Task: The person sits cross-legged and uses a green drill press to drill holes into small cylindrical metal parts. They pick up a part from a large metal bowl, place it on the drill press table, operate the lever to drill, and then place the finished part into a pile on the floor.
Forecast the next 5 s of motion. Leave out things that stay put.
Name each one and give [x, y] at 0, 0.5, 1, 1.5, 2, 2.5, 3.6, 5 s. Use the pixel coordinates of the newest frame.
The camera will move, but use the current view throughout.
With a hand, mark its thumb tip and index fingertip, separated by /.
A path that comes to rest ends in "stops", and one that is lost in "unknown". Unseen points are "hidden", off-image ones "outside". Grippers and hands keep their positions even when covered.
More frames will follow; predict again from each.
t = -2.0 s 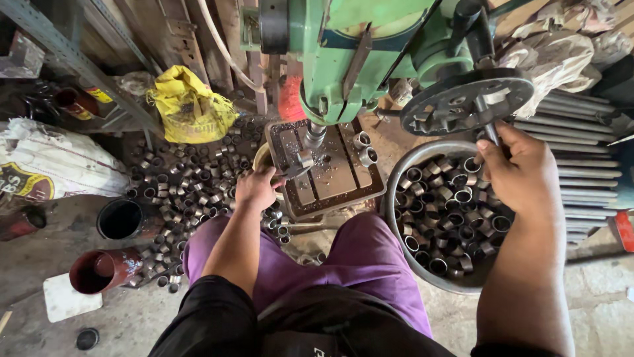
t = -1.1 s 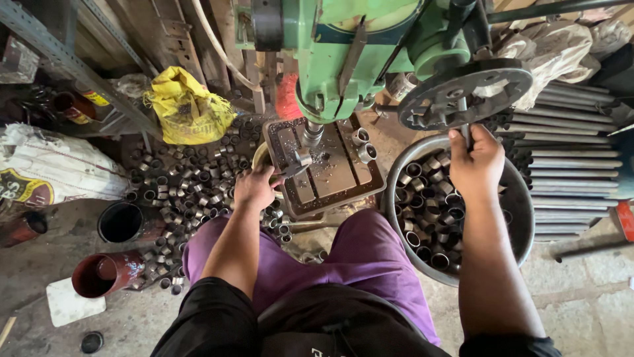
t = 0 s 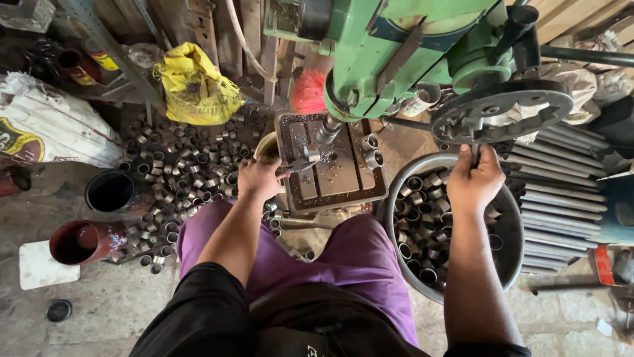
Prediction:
metal pliers: [293, 167] [293, 167] [293, 167] [294, 168] [295, 168] [292, 169] [296, 168] [263, 166]
drill press feed lever with black knobs: [475, 139] [474, 139] [474, 139] [478, 138] [514, 96] [517, 48] [485, 126] [569, 117]
left hand: [290, 174]/[280, 165] [285, 176]/[279, 168] [288, 174]/[280, 167] [287, 175]/[281, 168] [286, 175]/[279, 168] [285, 175]/[276, 166] [286, 175]/[279, 165] [245, 178]/[243, 170]
right hand: [467, 146]/[467, 152] [465, 144]/[466, 153] [465, 144]/[465, 148] [469, 141]/[464, 155] [492, 118]/[464, 122] [549, 24]/outside [472, 154]/[471, 154] [483, 217]/[489, 212]

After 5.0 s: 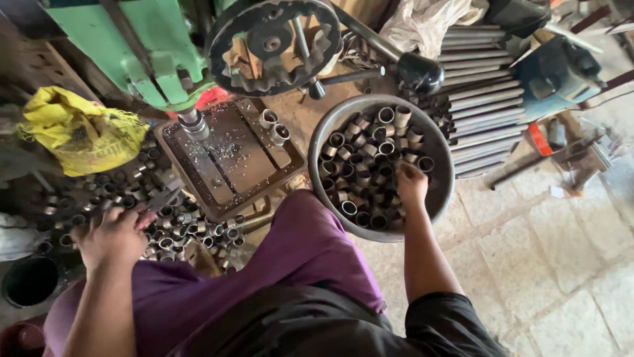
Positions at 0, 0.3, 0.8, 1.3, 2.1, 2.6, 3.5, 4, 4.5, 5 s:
metal pliers: [158, 201] [124, 228] [181, 211] [207, 212] [222, 217] [221, 213] [197, 189] [196, 187] [197, 186] [202, 184]
drill press feed lever with black knobs: [371, 40] [371, 40] [371, 40] [371, 40] [371, 40] [371, 40] [340, 100] [353, 92] [337, 95] [337, 92]
short steel sleeve: hidden hidden [368, 162] [300, 179] [241, 196] [237, 191] [209, 169] stops
left hand: [141, 221]/[138, 214] [131, 228]/[97, 225] [162, 238]/[162, 228] [186, 236]/[189, 224] [191, 241]/[205, 222] [194, 231]/[197, 214] [190, 199]/[181, 192] [192, 196]/[181, 186] [191, 197]/[181, 188] [196, 197]/[185, 190]
right hand: [398, 167]/[402, 159] [366, 162]/[368, 158] [358, 163]/[369, 158] [307, 181]/[311, 178] [252, 202]/[257, 197] [250, 193]/[249, 185] [333, 121]/[331, 96] [346, 112]/[349, 110] [330, 109]/[333, 107] [331, 106]/[336, 103]

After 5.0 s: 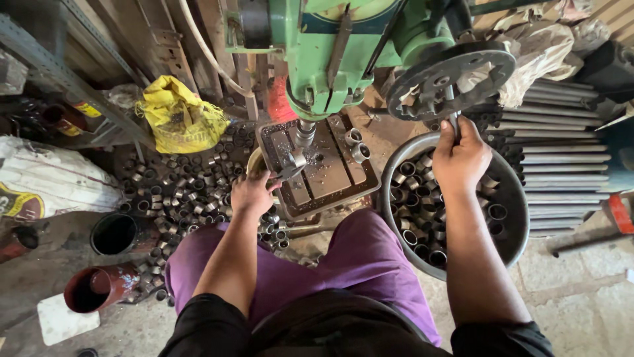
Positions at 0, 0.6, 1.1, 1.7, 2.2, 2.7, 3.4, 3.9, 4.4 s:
drill press feed lever with black knobs: [453, 111] [449, 113] [448, 114] [447, 113] [476, 70] [483, 62] [467, 99] [437, 104] [483, 115]
right hand: [446, 122]/[451, 121] [444, 121]/[449, 119] [442, 120]/[449, 118] [441, 120]/[446, 121] [468, 89]/[441, 85] outside [461, 107]/[476, 67] [427, 116]/[436, 105] [480, 144]/[587, 123]

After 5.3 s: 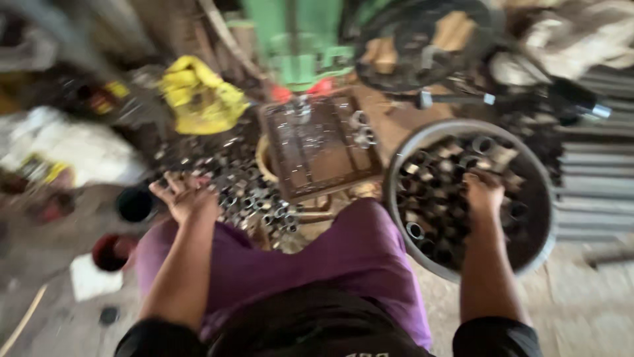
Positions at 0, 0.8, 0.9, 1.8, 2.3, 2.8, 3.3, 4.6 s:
metal pliers: [206, 181] [224, 187] [225, 187] [328, 201] [319, 207] [290, 183] [277, 166] [279, 161]
drill press feed lever with black knobs: [530, 67] [530, 67] [530, 67] [530, 67] [530, 67] [530, 67] [509, 68] [444, 93]
short steel sleeve: hidden hidden hidden [369, 189] [343, 194] [307, 171] [291, 152] [293, 147]
left hand: [213, 190]/[201, 191] [224, 197]/[217, 187] [225, 198]/[221, 187] [288, 221]/[308, 211] [290, 229]/[306, 220] [266, 199]/[266, 183] [269, 176]/[260, 167] [271, 170]/[262, 164]
right hand: [466, 170]/[469, 165] [461, 159]/[464, 155] [465, 154]/[466, 151] [382, 199]/[390, 190] [358, 204]/[359, 194] [388, 181]/[385, 173] [485, 79]/[506, 51] [432, 106]/[431, 106]

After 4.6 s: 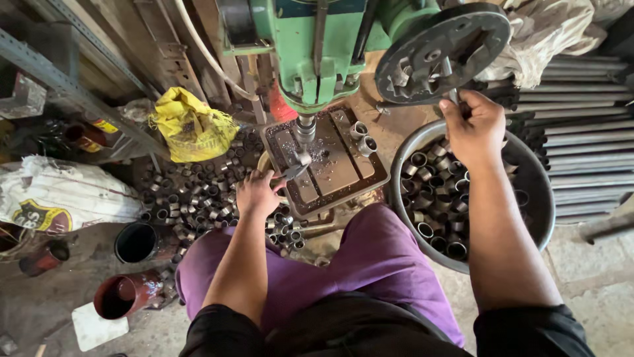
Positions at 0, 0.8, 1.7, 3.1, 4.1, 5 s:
drill press feed lever with black knobs: [452, 89] [443, 85] [442, 82] [503, 79] [459, 87] [500, 92]
right hand: [445, 102]/[444, 102] [435, 100]/[437, 98] [437, 92]/[438, 105] [522, 95]/[486, 92] [459, 112]/[460, 105] [496, 126]/[593, 105]

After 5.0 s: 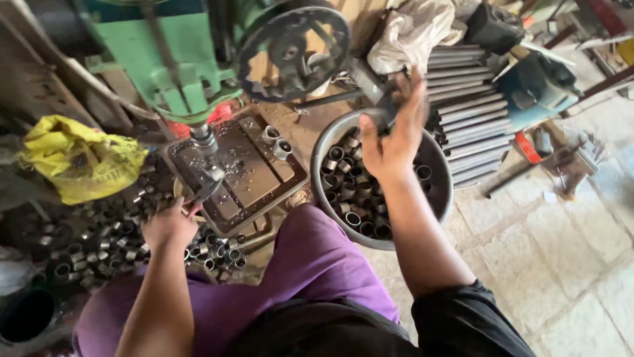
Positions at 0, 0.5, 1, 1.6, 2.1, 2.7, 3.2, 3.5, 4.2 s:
metal pliers: [202, 194] [169, 216] [155, 228] [247, 222] [261, 230] [258, 237] [219, 205] [210, 195] [212, 192]
drill press feed lever with black knobs: [369, 84] [380, 54] [380, 54] [380, 54] [380, 54] [380, 54] [380, 54] [380, 54] [362, 86]
short steel sleeve: hidden hidden hidden [328, 192] [281, 213] [275, 219] [232, 185] [221, 174] [222, 174]
left hand: [195, 207]/[183, 202] [159, 234]/[153, 232] [149, 271]/[148, 250] [230, 250]/[236, 236] [229, 265]/[250, 241] [230, 266]/[252, 250] [208, 222]/[199, 211] [205, 206]/[196, 202] [207, 205]/[196, 202]
right hand: [375, 115]/[439, 87] [356, 201]/[362, 192] [361, 195]/[366, 184] [337, 174]/[326, 161] [283, 213]/[260, 168] [266, 228]/[247, 176] [299, 175]/[298, 147] [397, 73]/[404, 45] [359, 104]/[358, 95]

